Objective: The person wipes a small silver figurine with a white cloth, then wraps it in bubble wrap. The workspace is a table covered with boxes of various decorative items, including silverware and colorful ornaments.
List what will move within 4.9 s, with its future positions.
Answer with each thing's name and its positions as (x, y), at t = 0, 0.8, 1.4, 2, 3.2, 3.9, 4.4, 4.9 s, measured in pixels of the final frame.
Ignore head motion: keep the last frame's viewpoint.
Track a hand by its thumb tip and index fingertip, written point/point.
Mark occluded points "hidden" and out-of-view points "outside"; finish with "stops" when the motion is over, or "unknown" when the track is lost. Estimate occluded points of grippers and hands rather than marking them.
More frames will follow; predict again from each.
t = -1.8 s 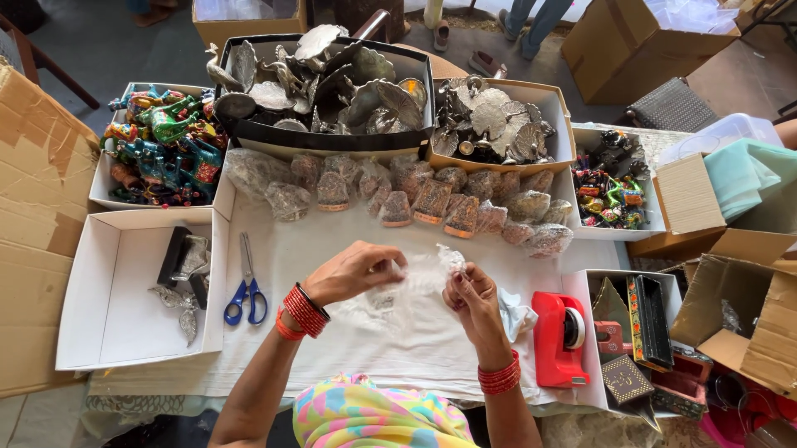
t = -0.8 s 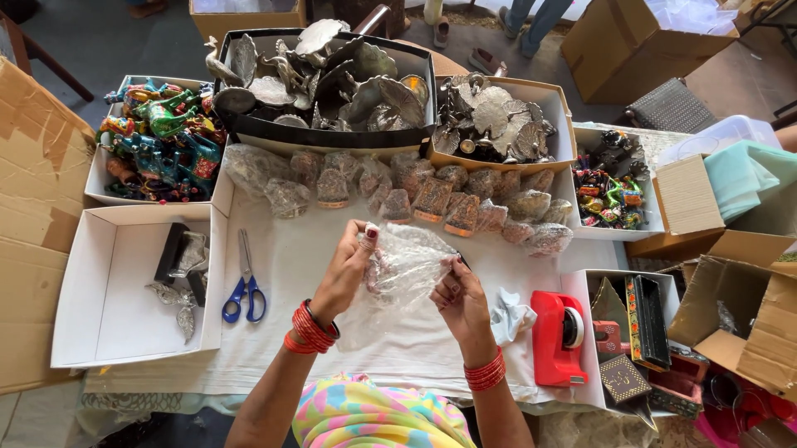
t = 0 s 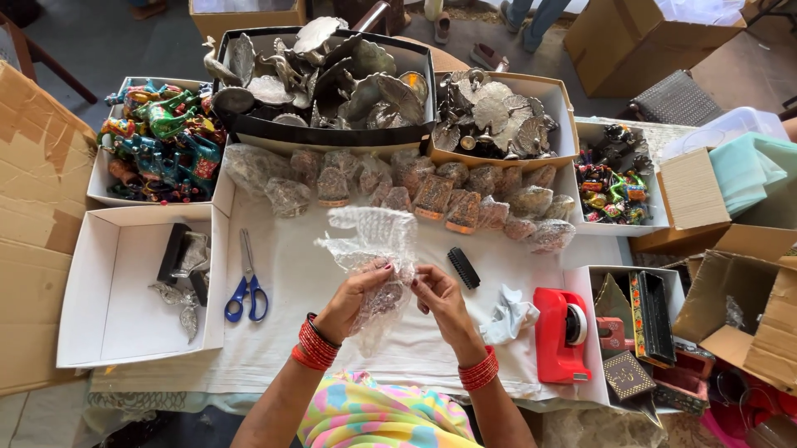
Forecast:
clear bubble wrap sheet: (377, 255) (343, 246) (354, 249) (348, 253) (357, 254) (361, 262) (353, 261) (360, 262)
left hand: (386, 269)/(398, 267) (406, 279)/(400, 266) (412, 284)/(406, 266) (411, 288)/(405, 266) (418, 295)/(415, 270) (414, 284)/(405, 262) (416, 286)/(410, 268) (415, 287)/(408, 268)
right hand: (415, 282)/(410, 270) (430, 285)/(422, 285) (420, 279)/(425, 264) (422, 280)/(424, 265) (431, 274)/(430, 271) (439, 277)/(428, 275) (428, 277)/(428, 273) (436, 269)/(432, 270)

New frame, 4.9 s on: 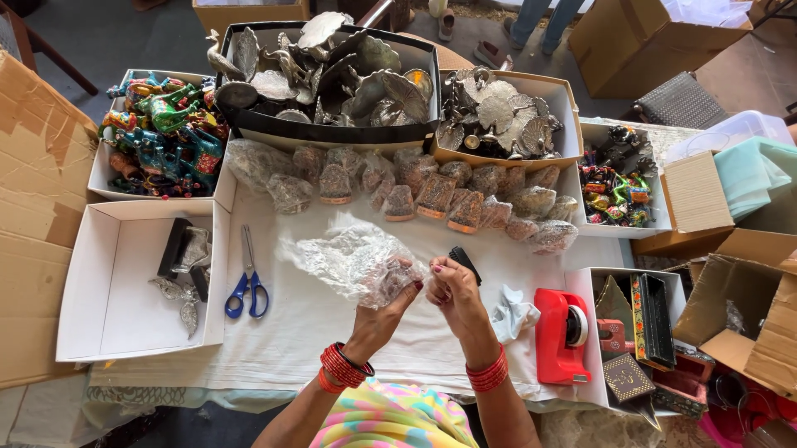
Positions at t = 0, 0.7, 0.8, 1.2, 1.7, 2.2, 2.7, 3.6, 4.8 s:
clear bubble wrap sheet: (361, 261) (335, 265) (340, 270) (358, 258) (348, 256) (342, 265) (335, 259) (375, 251) (411, 277)
left hand: (416, 287)/(409, 268) (395, 277)/(394, 267) (386, 270)/(390, 264) (369, 254)/(393, 244) (376, 258)/(398, 253) (364, 262)/(379, 263) (349, 250)/(382, 252) (359, 232)/(405, 230) (401, 265)/(397, 230)
right hand: (438, 269)/(434, 271) (468, 250)/(463, 253) (462, 254)/(458, 255) (461, 266)/(464, 256) (459, 267)/(458, 253) (454, 275)/(470, 270) (463, 262)/(448, 255) (473, 257)/(459, 241) (445, 268)/(437, 271)

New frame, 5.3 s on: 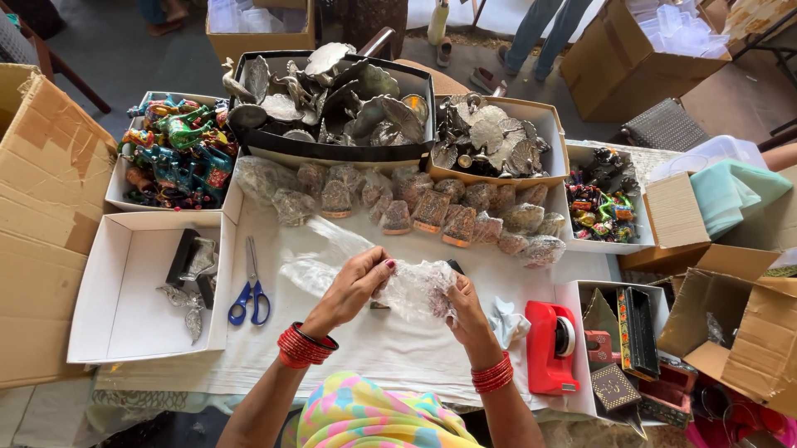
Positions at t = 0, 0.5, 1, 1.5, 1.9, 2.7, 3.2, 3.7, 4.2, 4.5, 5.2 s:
clear bubble wrap sheet: (396, 281) (381, 272) (411, 291) (370, 286) (376, 281) (358, 263) (359, 276) (357, 277) (371, 319) (354, 312) (382, 312)
left hand: (390, 262)/(387, 276) (400, 257)/(396, 272) (403, 273)/(412, 288) (394, 280)/(395, 292) (389, 286)/(391, 300) (368, 259)/(379, 272) (367, 269)/(386, 282) (368, 280)/(372, 292) (362, 283)/(385, 291) (360, 288)/(379, 285) (376, 283)/(372, 290)
right hand: (445, 278)/(433, 278) (430, 295)/(417, 273) (440, 279)/(428, 276) (448, 279)/(457, 267) (405, 301)/(408, 293) (452, 297)/(458, 298) (465, 287)/(461, 285) (467, 280)/(465, 266) (438, 271)/(431, 266) (419, 289)/(407, 263) (410, 299)/(406, 284)

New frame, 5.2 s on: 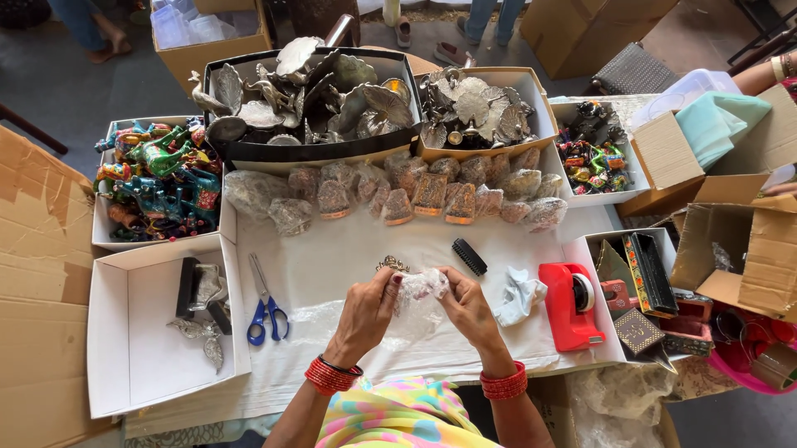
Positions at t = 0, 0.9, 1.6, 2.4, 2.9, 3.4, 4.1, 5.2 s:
clear bubble wrap sheet: (408, 305) (398, 312) (395, 300) (370, 287) (370, 304) (390, 300) (364, 301) (323, 288)
left hand: (400, 278)/(396, 285) (410, 287)/(409, 276) (394, 275)/(393, 277) (436, 325)/(422, 277) (403, 291)/(399, 293) (403, 284)/(400, 270) (414, 286)/(412, 291) (420, 311)/(412, 304)
right hand: (432, 287)/(425, 273) (426, 290)/(438, 267) (452, 280)/(451, 279) (448, 273)/(445, 274) (444, 281)/(444, 282) (434, 291)/(437, 263) (433, 294)/(438, 290) (443, 290)/(441, 290)

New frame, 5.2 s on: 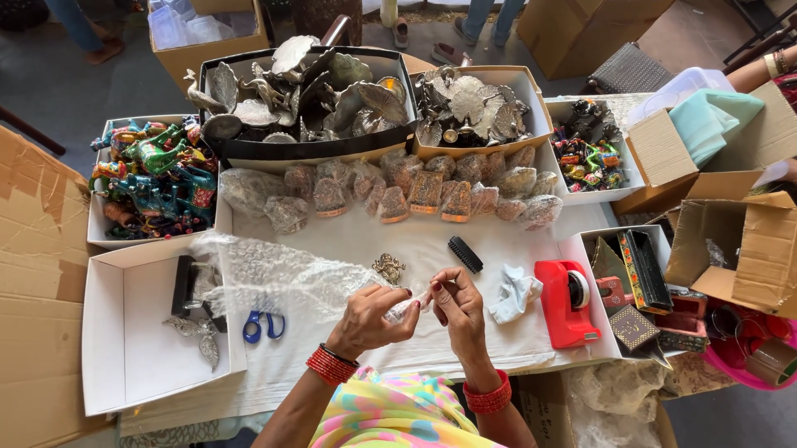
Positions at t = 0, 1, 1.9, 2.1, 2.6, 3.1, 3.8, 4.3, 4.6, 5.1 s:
clear bubble wrap sheet: (318, 284) (344, 281) (385, 274) (356, 284) (348, 285) (341, 290) (333, 292) (318, 281) (327, 283) (332, 281)
left hand: (415, 306)/(407, 298) (402, 296)/(399, 279) (383, 290)/(386, 295) (380, 289)/(385, 292) (377, 293)/(383, 294) (387, 283)/(379, 278) (345, 282)/(348, 289) (359, 283)/(360, 283) (377, 292)/(369, 287) (388, 308)/(371, 289)
right hand: (437, 284)/(436, 284) (422, 287)/(423, 285) (422, 274)/(423, 276) (419, 273)/(420, 274) (421, 267)/(421, 269) (407, 287)/(409, 285) (383, 301)/(384, 302) (401, 297)/(397, 293) (390, 294)/(404, 284) (389, 301)/(401, 301)

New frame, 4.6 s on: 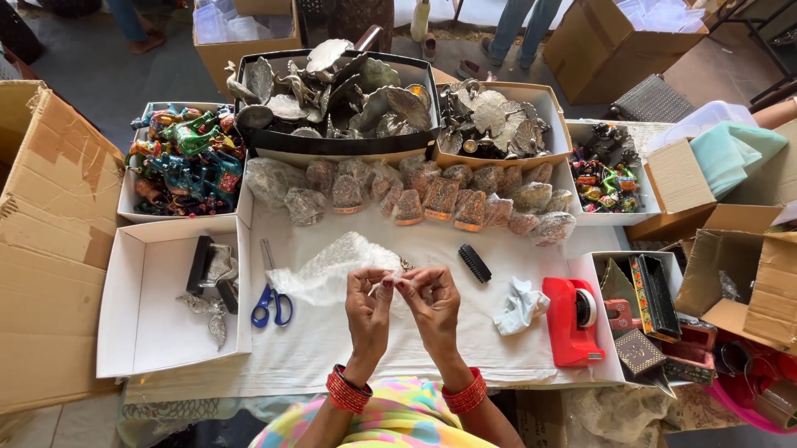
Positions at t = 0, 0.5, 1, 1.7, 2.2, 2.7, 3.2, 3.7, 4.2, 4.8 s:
clear bubble wrap sheet: (342, 268) (348, 265) (349, 265) (349, 272) (349, 274) (341, 266) (383, 286) (385, 291) (388, 295) (382, 286)
left hand: (389, 281)/(382, 276) (399, 296)/(384, 277) (388, 286)/(386, 281) (393, 291)/(391, 295) (391, 295)/(388, 299) (409, 303)/(391, 274) (394, 297)/(399, 277) (394, 291)/(397, 298) (381, 281)/(397, 292) (401, 304)/(399, 303)
right hand: (402, 284)/(416, 277) (401, 290)/(412, 292) (401, 288)/(409, 278) (409, 282)/(406, 278) (416, 274)/(409, 271) (415, 281)/(410, 265) (417, 277)/(419, 263) (414, 283)/(406, 277) (414, 286)/(409, 278) (426, 283)/(419, 278)

